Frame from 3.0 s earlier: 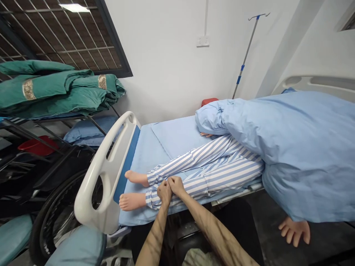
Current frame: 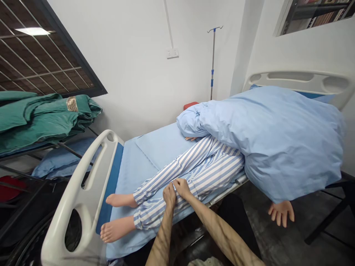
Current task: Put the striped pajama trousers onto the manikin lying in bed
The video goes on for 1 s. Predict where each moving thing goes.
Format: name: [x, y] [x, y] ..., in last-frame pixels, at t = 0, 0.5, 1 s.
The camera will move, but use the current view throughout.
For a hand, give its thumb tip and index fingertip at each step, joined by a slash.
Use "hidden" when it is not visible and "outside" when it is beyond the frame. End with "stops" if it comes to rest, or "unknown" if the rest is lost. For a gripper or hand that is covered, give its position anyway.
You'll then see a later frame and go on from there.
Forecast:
left hand: [170, 181]/[173, 189] [176, 179]/[178, 185] [175, 173]/[178, 181]
right hand: [174, 181]/[178, 186] [176, 177]/[179, 183] [181, 174]/[185, 180]

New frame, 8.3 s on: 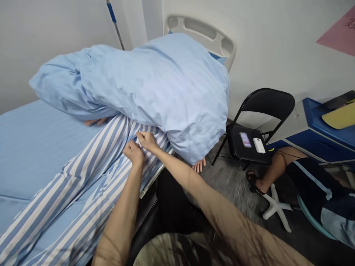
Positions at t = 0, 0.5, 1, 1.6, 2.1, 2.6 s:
left hand: [133, 140]/[139, 146] [138, 140]/[143, 144] [121, 163]/[123, 171] [54, 233]/[58, 240] unknown
right hand: [136, 132]/[141, 140] [137, 131]/[141, 139] [143, 132]/[144, 137] [140, 144]/[143, 145] [88, 206]/[89, 207] [85, 211]/[87, 213]

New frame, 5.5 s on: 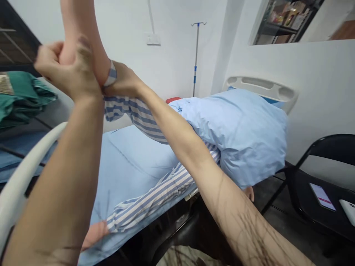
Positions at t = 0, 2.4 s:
blue and white striped pajama trousers: [153, 126] [134, 150]
nursing manikin: [175, 140] [185, 142]
right hand: [105, 91]/[99, 74] [94, 132]/[85, 115]

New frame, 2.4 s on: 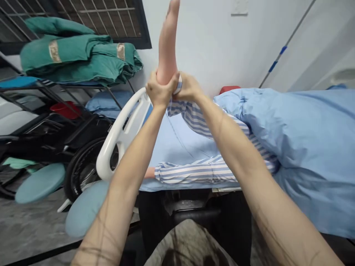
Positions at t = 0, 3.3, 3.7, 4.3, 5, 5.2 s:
blue and white striped pajama trousers: [200, 124] [215, 169] [216, 166] [217, 122] [225, 144] [215, 162]
nursing manikin: [241, 137] [254, 154] [258, 155] [251, 141] [270, 161] [264, 160]
left hand: [177, 74]/[163, 72] [159, 179]/[156, 178] [154, 142]/[151, 139] [200, 42]/[178, 54] [173, 96]/[157, 96] [164, 140]/[155, 138]
right hand: [174, 97]/[172, 81] [162, 180]/[161, 175] [158, 174]/[160, 168] [194, 86]/[197, 81] [170, 127]/[172, 118] [159, 164]/[161, 157]

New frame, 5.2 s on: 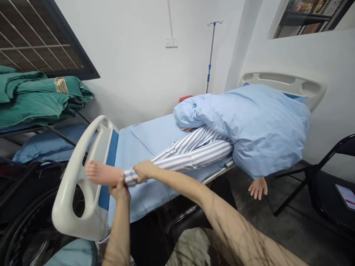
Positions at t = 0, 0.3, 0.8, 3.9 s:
blue and white striped pajama trousers: [186, 159] [186, 167] [182, 159] [173, 114]
nursing manikin: [216, 143] [215, 143] [214, 143] [193, 133]
left hand: [131, 156]/[123, 158] [122, 178]/[118, 179] [122, 163]/[118, 164] [151, 55]/[124, 50]
right hand: [136, 183]/[137, 176] [146, 197]/[147, 193] [136, 179]/[136, 172] [152, 82]/[159, 89]

